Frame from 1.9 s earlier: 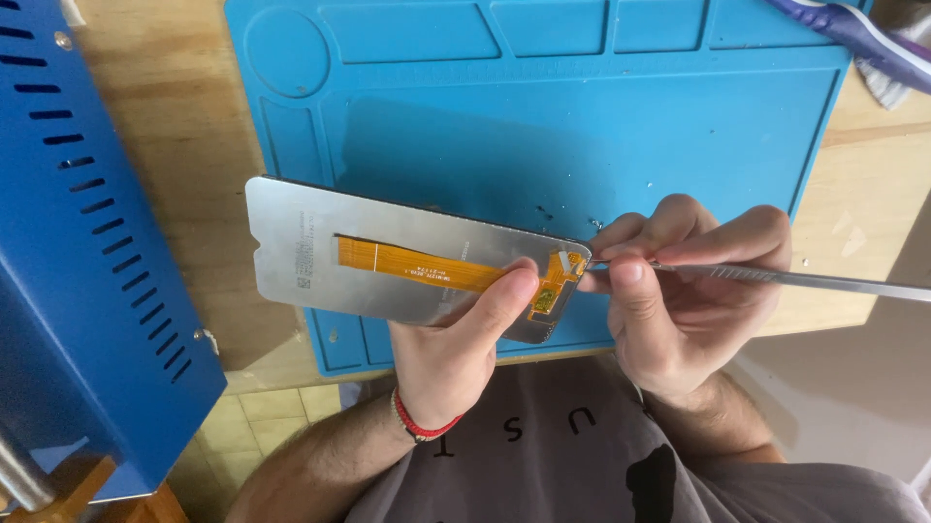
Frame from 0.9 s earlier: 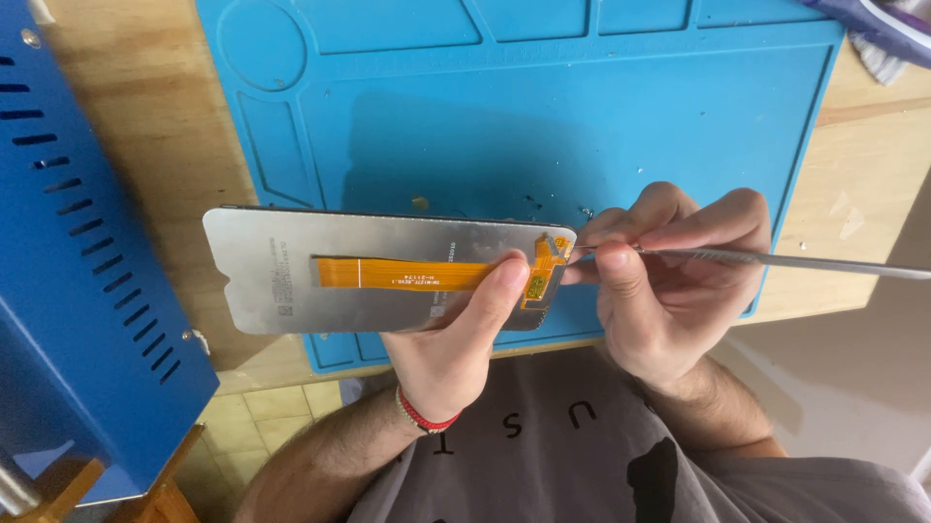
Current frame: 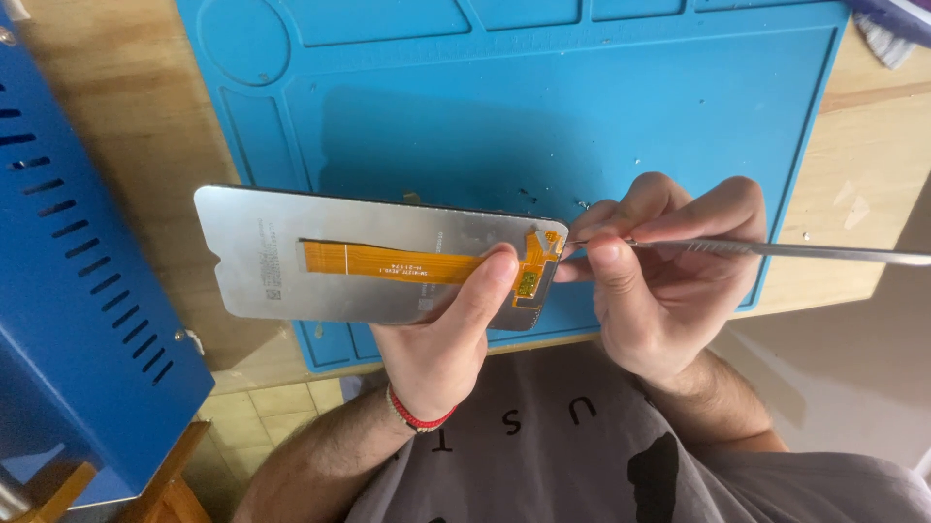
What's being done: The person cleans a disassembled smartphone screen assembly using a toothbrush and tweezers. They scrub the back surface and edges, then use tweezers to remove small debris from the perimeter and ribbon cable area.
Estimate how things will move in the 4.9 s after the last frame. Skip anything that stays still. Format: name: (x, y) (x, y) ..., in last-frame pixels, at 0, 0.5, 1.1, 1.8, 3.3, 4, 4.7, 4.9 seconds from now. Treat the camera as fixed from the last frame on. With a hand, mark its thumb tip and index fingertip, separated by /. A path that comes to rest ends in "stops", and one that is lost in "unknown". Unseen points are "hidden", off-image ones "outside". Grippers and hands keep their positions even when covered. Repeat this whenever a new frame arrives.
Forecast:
smartphone screen with orange ribbon cable: (378, 259) (381, 250) (375, 253) (370, 251) (373, 250) (371, 245) (371, 239) (366, 232)
metal scalpel: (754, 248) (746, 264) (736, 247) (717, 235) (708, 255) (695, 258) (691, 264) (687, 258)
left hand: (506, 254)/(505, 260) (498, 250)/(497, 252) (498, 251)/(492, 259) (495, 248)/(487, 244) (496, 250)/(476, 249) (488, 245)/(478, 247) (487, 244)/(480, 246) (489, 248)/(492, 233)
right hand: (598, 236)/(648, 233) (583, 250)/(642, 253) (583, 248)/(637, 243) (575, 247)/(624, 237) (565, 283)/(613, 269) (561, 292)/(602, 278) (550, 305)/(595, 286) (551, 297)/(596, 281)

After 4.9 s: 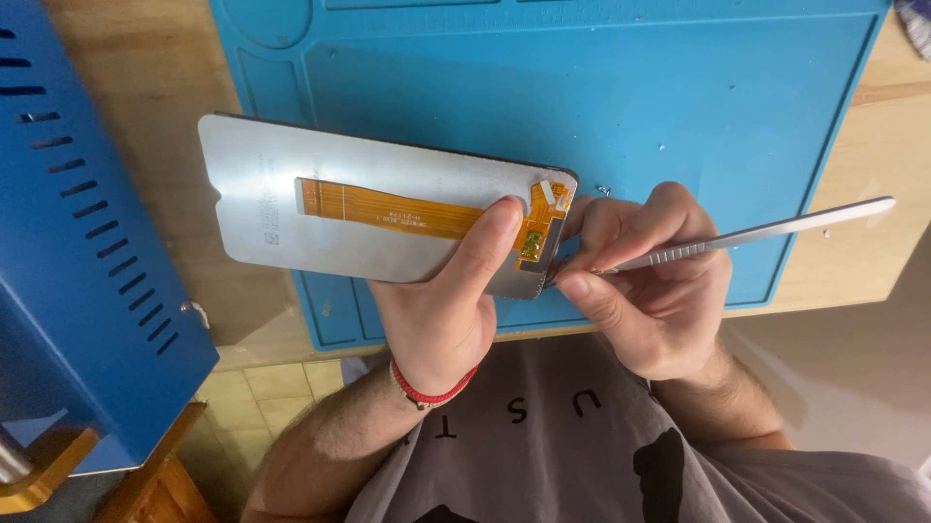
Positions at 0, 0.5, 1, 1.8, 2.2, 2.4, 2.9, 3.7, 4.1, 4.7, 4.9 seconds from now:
smartphone screen with orange ribbon cable: (383, 206) (378, 207) (367, 217) (611, 374) (544, 318) (520, 298) (507, 280) (486, 272) (474, 276) stops
metal scalpel: (719, 243) (717, 233) (793, 296) (768, 209) (724, 195) (874, 58) (668, 12) (712, 38) (711, 33) (714, 47) (711, 45)
left hand: (507, 229)/(514, 211) (509, 216)/(510, 200) (499, 190)/(497, 207) (535, 281)/(636, 318) (589, 320)/(583, 294) (561, 287)/(556, 276) (545, 259)/(541, 253) (536, 238)/(540, 219) (521, 233)/(523, 210) stops
right hand: (572, 279)/(620, 264) (568, 267)/(615, 254) (662, 236)/(728, 252) (716, 281)/(693, 273) (773, 286)/(633, 227) (905, 98)/(819, 20) (600, 110)/(570, 71) (577, 190)/(583, 159) (571, 173)/(588, 143) (564, 184)/(584, 153) (563, 176)/(584, 145)

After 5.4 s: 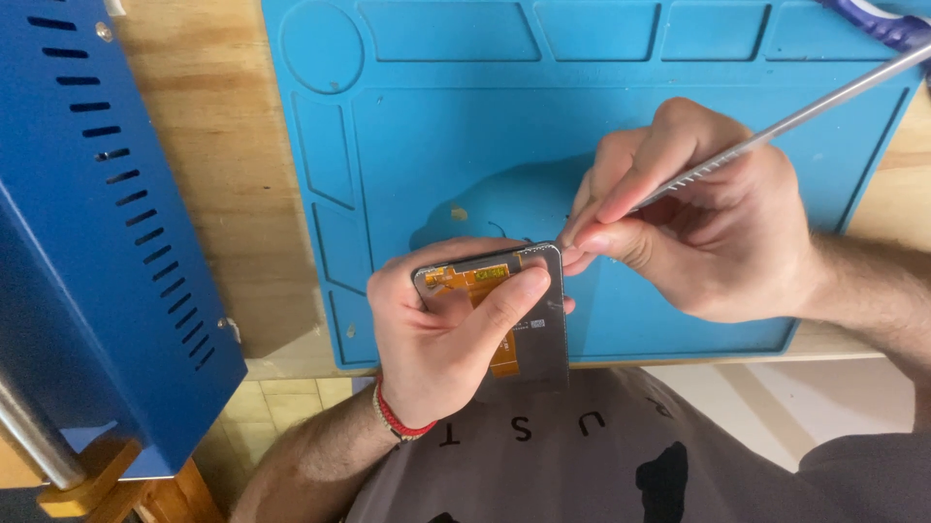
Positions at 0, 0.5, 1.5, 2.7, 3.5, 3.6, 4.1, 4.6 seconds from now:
smartphone screen with orange ribbon cable: (499, 315) (501, 316) (594, 430) (624, 374) (497, 307) (508, 324) (528, 333) (536, 324)
metal scalpel: (742, 148) (746, 146) (717, 351) (779, 253) (746, 328) (749, 317) (783, 312) (852, 233)
left hand: (544, 277)/(543, 258) (539, 277)/(543, 259) (626, 427)/(624, 437) (411, 377)/(606, 314) (539, 313)/(488, 259) (556, 334)/(502, 281) (574, 339)/(523, 292) (577, 326)/(541, 292)
right hand: (590, 236)/(612, 216) (589, 244)/(614, 218) (662, 405)/(659, 376) (767, 262)/(746, 248) (823, 300)/(728, 277) (868, 296)/(729, 279) (759, 347)/(778, 302) (826, 243)/(782, 250)

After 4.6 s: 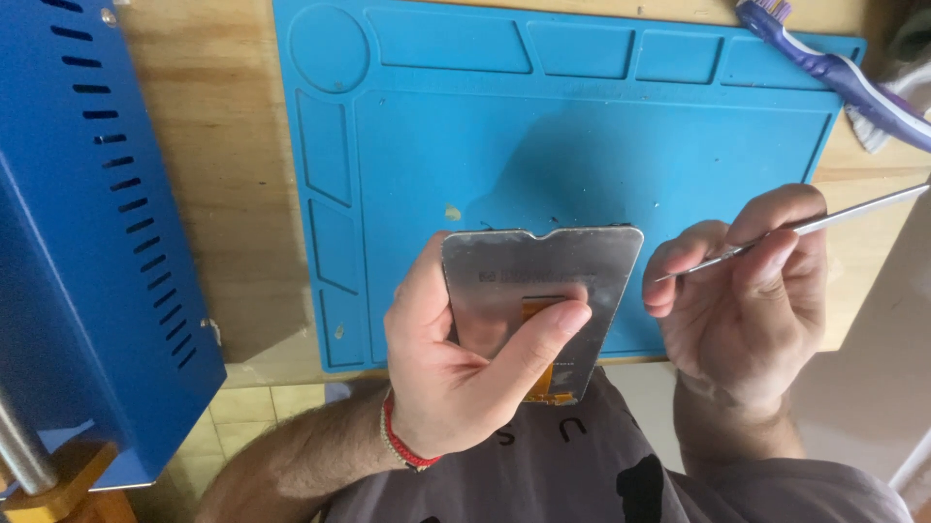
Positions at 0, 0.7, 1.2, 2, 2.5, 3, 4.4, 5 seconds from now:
smartphone screen with orange ribbon cable: (535, 309) (551, 314) (539, 312) (531, 304) (520, 294) (520, 285) (511, 276) (514, 277)
metal scalpel: (797, 230) (806, 261) (796, 262) (782, 252) (771, 247) (768, 261) (740, 262) (742, 271)
left hand: (573, 309)/(540, 279) (579, 314)/(548, 281) (567, 305)/(539, 275) (560, 290)/(539, 251) (546, 276)/(517, 237) (549, 266)/(523, 228) (533, 255)/(508, 210) (536, 254)/(511, 209)
right hand: (777, 238)/(741, 246) (701, 261)/(746, 248) (673, 253)/(715, 241) (648, 246)/(704, 239) (627, 253)/(678, 241) (630, 259)/(683, 252) (620, 255)/(666, 246) (623, 258)/(667, 255)

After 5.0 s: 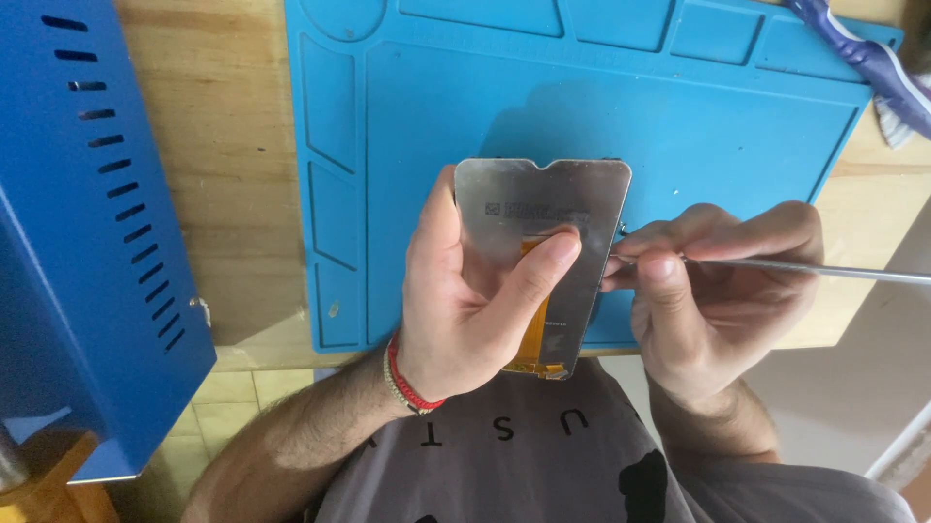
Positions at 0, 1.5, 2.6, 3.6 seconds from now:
smartphone screen with orange ribbon cable: (538, 264) (516, 248) (520, 247) (511, 236)
metal scalpel: (783, 266) (780, 302) (753, 288) (800, 301)
left hand: (565, 241)/(537, 191) (539, 218)/(507, 169) (544, 221)/(514, 173) (535, 213)/(502, 158)
right hand: (654, 247)/(698, 246) (639, 304)/(678, 295) (605, 288)/(666, 279) (681, 290)/(731, 287)

